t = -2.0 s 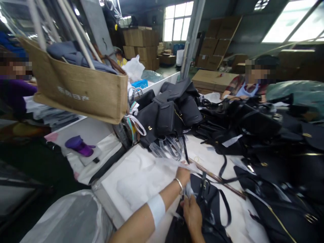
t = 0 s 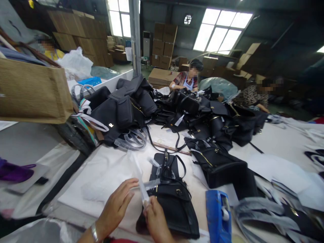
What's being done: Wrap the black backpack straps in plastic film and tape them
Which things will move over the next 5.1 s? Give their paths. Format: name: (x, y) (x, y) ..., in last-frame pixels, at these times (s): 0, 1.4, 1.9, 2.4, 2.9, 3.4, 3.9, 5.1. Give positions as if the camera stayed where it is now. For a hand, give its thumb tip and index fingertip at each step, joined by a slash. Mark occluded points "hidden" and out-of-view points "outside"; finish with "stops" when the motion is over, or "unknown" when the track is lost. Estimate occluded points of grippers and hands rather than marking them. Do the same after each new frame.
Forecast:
black backpack with straps: (170, 199) (167, 193) (169, 187) (169, 187) (169, 185) (169, 183) (169, 187) (170, 190)
clear plastic film sleeve: (142, 186) (141, 196) (143, 193) (144, 190) (143, 189) (148, 184) (154, 178) (156, 181)
left hand: (136, 196)/(140, 189) (149, 201)/(143, 207) unknown
right hand: (144, 203)/(145, 210) (166, 190)/(166, 190) (169, 189)/(168, 193) (169, 194)/(168, 199) (165, 192)/(163, 188) (166, 186)/(165, 186) (167, 182)/(164, 170) (166, 185)/(166, 181)

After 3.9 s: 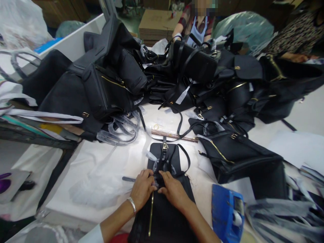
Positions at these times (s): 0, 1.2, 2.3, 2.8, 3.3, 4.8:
black backpack with straps: (164, 204) (165, 210) outside outside outside outside
clear plastic film sleeve: (146, 186) (148, 193) hidden hidden outside outside
left hand: (154, 187)/(156, 185) (153, 192)/(153, 192) unknown
right hand: (163, 188)/(160, 173) (162, 192)/(162, 186) outside unknown

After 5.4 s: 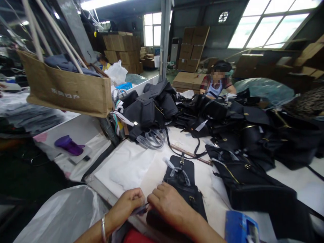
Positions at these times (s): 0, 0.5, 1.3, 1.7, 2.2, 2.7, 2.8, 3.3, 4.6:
black backpack with straps: (178, 199) (177, 197) (176, 191) (178, 190) (182, 188) (183, 189) (182, 189) (183, 188) (183, 196)
clear plastic film sleeve: (136, 211) (132, 215) (133, 204) (136, 200) (148, 191) (155, 190) (154, 188) (159, 185) (155, 198)
left hand: (147, 198)/(143, 203) (150, 198)/(150, 201) (149, 191)/(148, 193) (152, 190)/(151, 191) (157, 184)/(157, 186) (166, 184)/(166, 186) (166, 181)/(166, 184) (173, 177)/(173, 182) unknown
right hand: (149, 208)/(153, 206) (153, 202)/(154, 202) (154, 195)/(154, 194) (162, 192)/(163, 191) (163, 187)/(165, 188) (171, 182)/(170, 184) (173, 182)/(172, 183) (173, 183)/(170, 175) (171, 188)/(169, 188)

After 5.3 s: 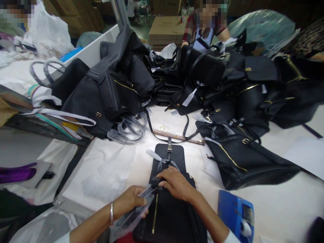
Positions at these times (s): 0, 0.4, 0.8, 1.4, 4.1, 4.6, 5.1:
black backpack with straps: (170, 204) (170, 201) (171, 201) (172, 198) hidden (177, 178) (173, 188)
clear plastic film sleeve: (134, 215) (136, 212) (141, 209) (146, 202) hidden (173, 180) (169, 182)
left hand: (150, 203)/(149, 203) (149, 204)/(150, 200) (154, 205)/(157, 199) (158, 196)/(160, 193) unknown
right hand: (160, 186)/(156, 181) (161, 183)/(161, 184) (160, 184)/(162, 187) (163, 178)/(160, 179) (311, 242)/(296, 227) (182, 183)/(179, 179) (179, 179)/(178, 181)

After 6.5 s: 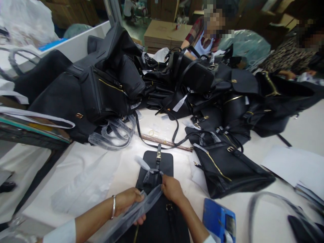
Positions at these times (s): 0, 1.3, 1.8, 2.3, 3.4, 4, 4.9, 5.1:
black backpack with straps: (156, 208) (155, 205) (155, 205) (156, 200) (162, 219) (161, 231) (155, 211) (155, 213)
clear plastic film sleeve: (136, 213) (132, 211) (136, 212) (141, 207) (137, 211) (142, 205) (140, 163) (142, 161)
left hand: (148, 193)/(145, 208) (146, 185)/(147, 199) unknown
right hand: (165, 184)/(163, 183) (151, 185)/(152, 185) (151, 186)/(152, 186) (155, 183)/(153, 182) outside (162, 178)/(157, 185) (156, 189)/(154, 184) (154, 188)/(152, 187)

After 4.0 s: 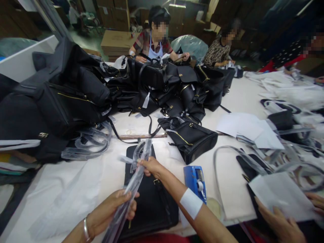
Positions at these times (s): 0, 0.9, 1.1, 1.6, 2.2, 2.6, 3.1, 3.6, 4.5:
black backpack with straps: (149, 198) (143, 189) (145, 192) (149, 193) (148, 200) (145, 199) (145, 199) (144, 208) (142, 209)
clear plastic film sleeve: (131, 189) (123, 159) (125, 157) (137, 157) (141, 157) stops
small white wrapping sheet: (183, 200) (183, 200) (183, 200) (183, 200) (180, 198) (188, 185) (152, 215) (155, 191) (117, 216)
left hand: (131, 192)/(137, 196) (125, 155)/(128, 157) (127, 155)/(130, 156) (141, 142)/(143, 144) (141, 145)/(136, 140) (121, 194)/(121, 193) (125, 216)/(124, 206) (116, 217)/(119, 207) (109, 220)/(119, 204)
right hand: (140, 159)/(139, 166) (141, 173)/(138, 170) (140, 174)/(138, 174) (139, 181)/(139, 177) (187, 216)/(181, 193) (190, 192)/(188, 185) (160, 217)/(156, 206) (159, 197)/(157, 187) (124, 224)/(116, 210)

